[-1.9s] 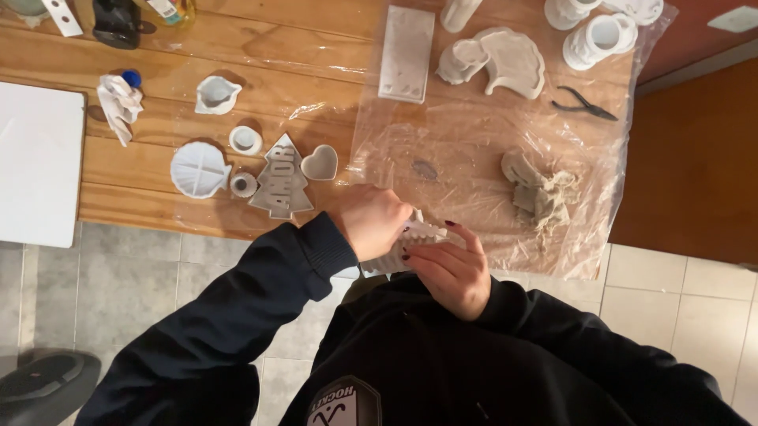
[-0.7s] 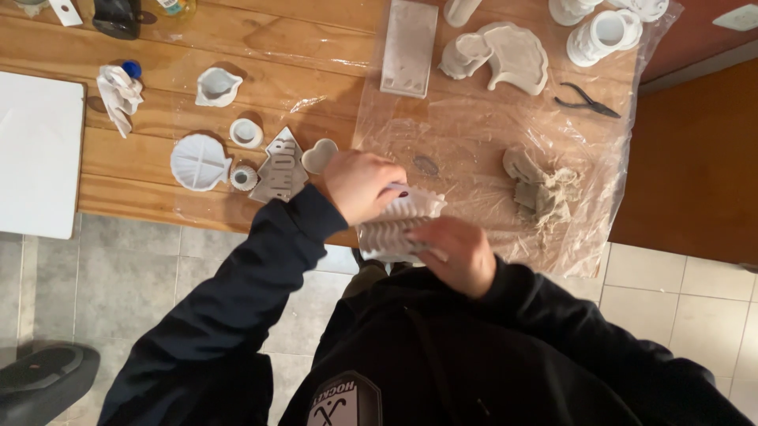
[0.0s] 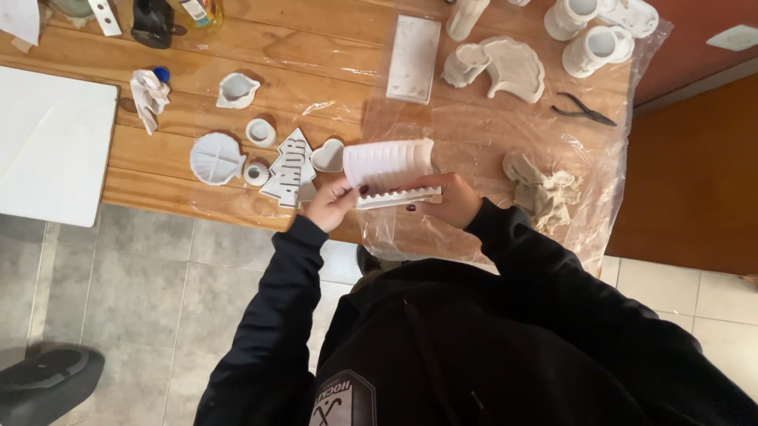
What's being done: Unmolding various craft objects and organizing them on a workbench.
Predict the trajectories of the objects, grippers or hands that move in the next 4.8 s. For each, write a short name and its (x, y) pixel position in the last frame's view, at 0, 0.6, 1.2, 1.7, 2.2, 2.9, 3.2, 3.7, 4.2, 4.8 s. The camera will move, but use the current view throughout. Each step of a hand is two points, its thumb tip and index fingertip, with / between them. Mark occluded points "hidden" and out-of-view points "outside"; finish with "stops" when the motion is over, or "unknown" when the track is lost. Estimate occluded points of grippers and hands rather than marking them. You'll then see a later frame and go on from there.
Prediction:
wavy ribbed plaster tray: (399, 198) (397, 199) (397, 197) (399, 196) (398, 192) (413, 111) (412, 101) (433, 73) (517, 75) (406, 75)
wavy ribbed silicone mold: (388, 163) (390, 151) (393, 148) (391, 144) (388, 137) (363, 119) (353, 121) (396, 201) (394, 185) (382, 189)
left hand: (360, 191)/(369, 183) (365, 175)/(371, 166) (379, 172)/(385, 168) (376, 189)/(380, 177) (372, 174)/(379, 167) (373, 161)/(377, 122) (373, 164)/(379, 105) (385, 202)/(390, 147) (381, 204)/(379, 167) (451, 148)/(427, 99)
right hand: (415, 209)/(404, 191) (412, 210)/(406, 191) (410, 208)/(404, 191) (406, 211)/(404, 195) (405, 209)/(404, 196) (428, 144)/(419, 118) (426, 133)/(412, 100) (444, 109)/(432, 74) (522, 105)/(516, 77) (434, 133)/(438, 91)

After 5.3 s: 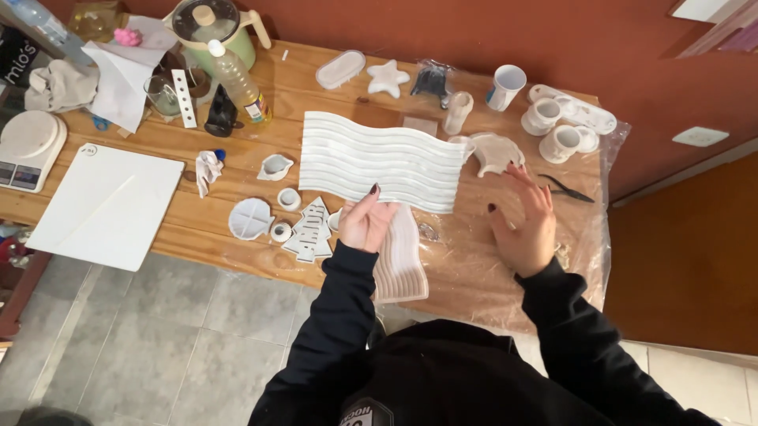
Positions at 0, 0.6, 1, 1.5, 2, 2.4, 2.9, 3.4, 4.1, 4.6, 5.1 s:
wavy ribbed plaster tray: (381, 162) (391, 172) (391, 179) (415, 247) (338, 232) (311, 210) (338, 150) (328, 147) (331, 153) (330, 146) (330, 146)
left hand: (373, 193)/(373, 168) (380, 203)/(381, 175) (377, 208)/(378, 183) (402, 249)/(403, 237) (325, 297)/(321, 267) (299, 264)/(296, 240) (250, 289)/(260, 272) (257, 288)/(270, 281) (252, 302)/(266, 284) (250, 296)/(260, 285) (296, 251)/(315, 269)
right hand: (495, 215)/(501, 179) (491, 205)/(507, 171) (486, 209)/(492, 177) (454, 250)/(435, 239) (373, 254)/(363, 233) (346, 231)/(345, 221) (359, 165)/(356, 157) (345, 163)/(344, 157) (354, 159)/(359, 168) (371, 152)/(375, 154) (366, 256)/(375, 255)

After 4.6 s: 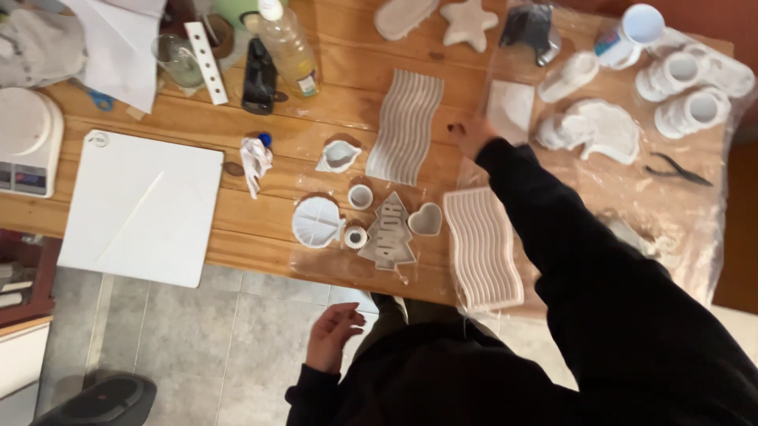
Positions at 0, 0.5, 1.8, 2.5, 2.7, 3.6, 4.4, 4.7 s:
wavy ribbed silicone mold: (483, 248) (488, 237) (635, 257) (688, 223) (637, 262) (574, 217) outside outside
left hand: (351, 322)/(357, 306) (394, 269)/(415, 283) (602, 213)/(603, 194) (697, 253)/(720, 209) (654, 246)/(649, 210) (505, 203)/(500, 196) outside outside
right hand: (451, 127)/(452, 128) (463, 260)/(472, 258) (639, 305)/(647, 292) (676, 209)/(661, 189) (655, 231)/(647, 222) (646, 226)/(654, 223) outside outside

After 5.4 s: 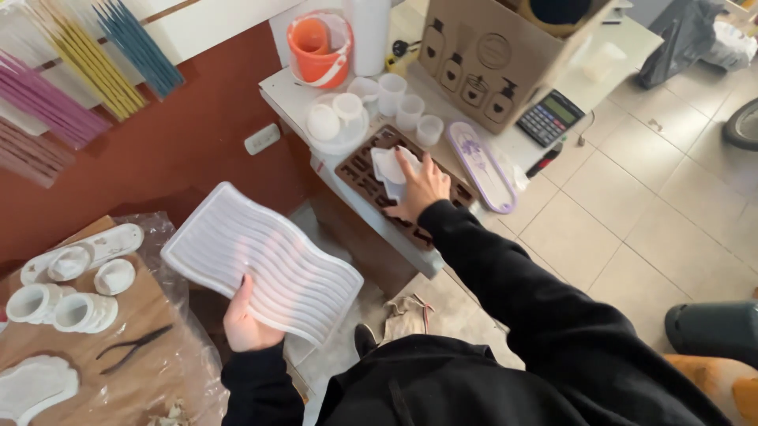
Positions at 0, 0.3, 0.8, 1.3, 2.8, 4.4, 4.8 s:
wavy ribbed silicone mold: (262, 263) (291, 221) (407, 188) (403, 178) hidden hidden hidden
bunch of small white silicone molds: (396, 169) (405, 169) (441, 140) (390, 175) hidden hidden hidden
left hand: (247, 275)/(260, 243) (279, 228)/(300, 208) (399, 186)/(405, 172) (334, 224)/(302, 197) outside unknown
right hand: (388, 212)/(397, 149) (410, 199)/(415, 149) (445, 174)/(455, 121) (385, 209)/(396, 152) outside outside outside

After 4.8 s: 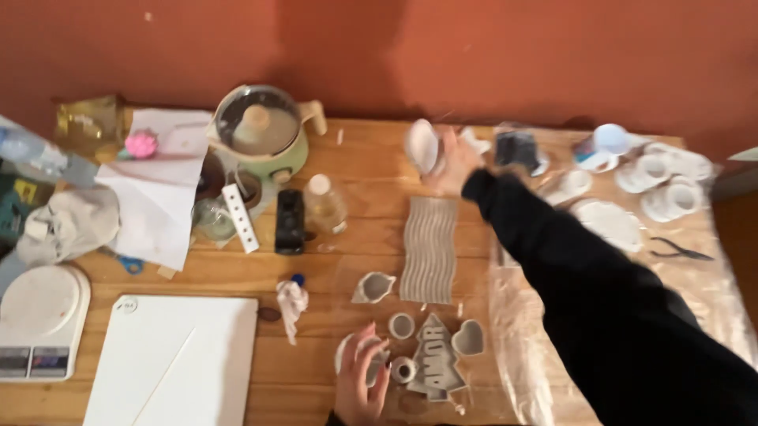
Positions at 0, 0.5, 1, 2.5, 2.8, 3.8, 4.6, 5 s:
oval silicone mold with plaster cast: (423, 147) outside outside (725, 379) (731, 377) (724, 385) (702, 379) (716, 363)
left hand: (386, 365)/(385, 343) (555, 348)/(562, 328) (695, 408)/(707, 389) (621, 343)/(606, 322) (611, 339)/(597, 348) (597, 341)/(596, 344) (577, 322)/(578, 326) (579, 325)/(576, 321)
right hand: (426, 178)/(437, 140) (749, 295)/(639, 276) outside/(757, 333) (672, 331)/(658, 323) (666, 326)/(662, 333) (657, 307)/(651, 310) (649, 310)/(641, 309) (651, 347)/(630, 318)

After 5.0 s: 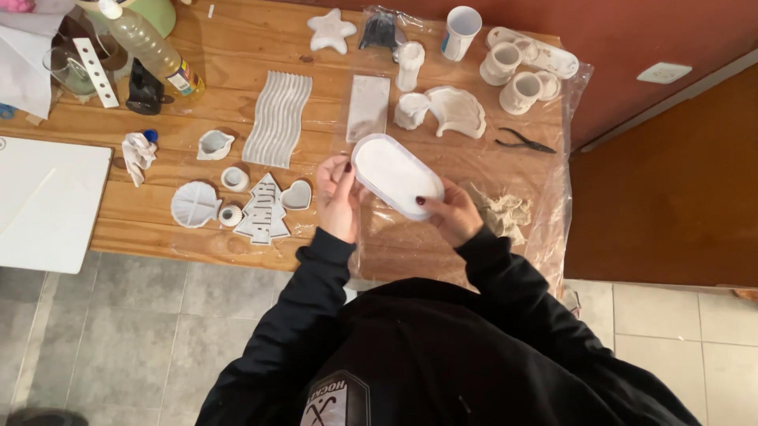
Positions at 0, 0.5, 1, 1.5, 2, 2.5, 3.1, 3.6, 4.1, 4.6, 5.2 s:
oval silicone mold with plaster cast: (398, 178) (410, 184) (413, 185) (407, 181) (405, 186) (403, 192) (399, 192) (407, 189) (429, 225) (427, 182) (438, 175)
left hand: (346, 168)/(345, 166) (359, 173)/(352, 180) (357, 177)/(360, 182) (355, 180)/(361, 165) (350, 182)/(364, 170) (353, 183)/(365, 172) (350, 182)/(361, 172) (379, 206)/(380, 191) (391, 247)/(392, 242) (412, 220)/(418, 218) (425, 217)/(436, 212)
right hand: (423, 203)/(419, 183) (441, 197)/(434, 176) (446, 193)/(436, 170) (455, 169)/(457, 164) (461, 165)/(443, 167) (447, 167)/(442, 169) (434, 165)/(438, 169) (453, 180)/(461, 180) (491, 248)/(504, 235) (458, 190)/(447, 149) (461, 176)/(450, 144)

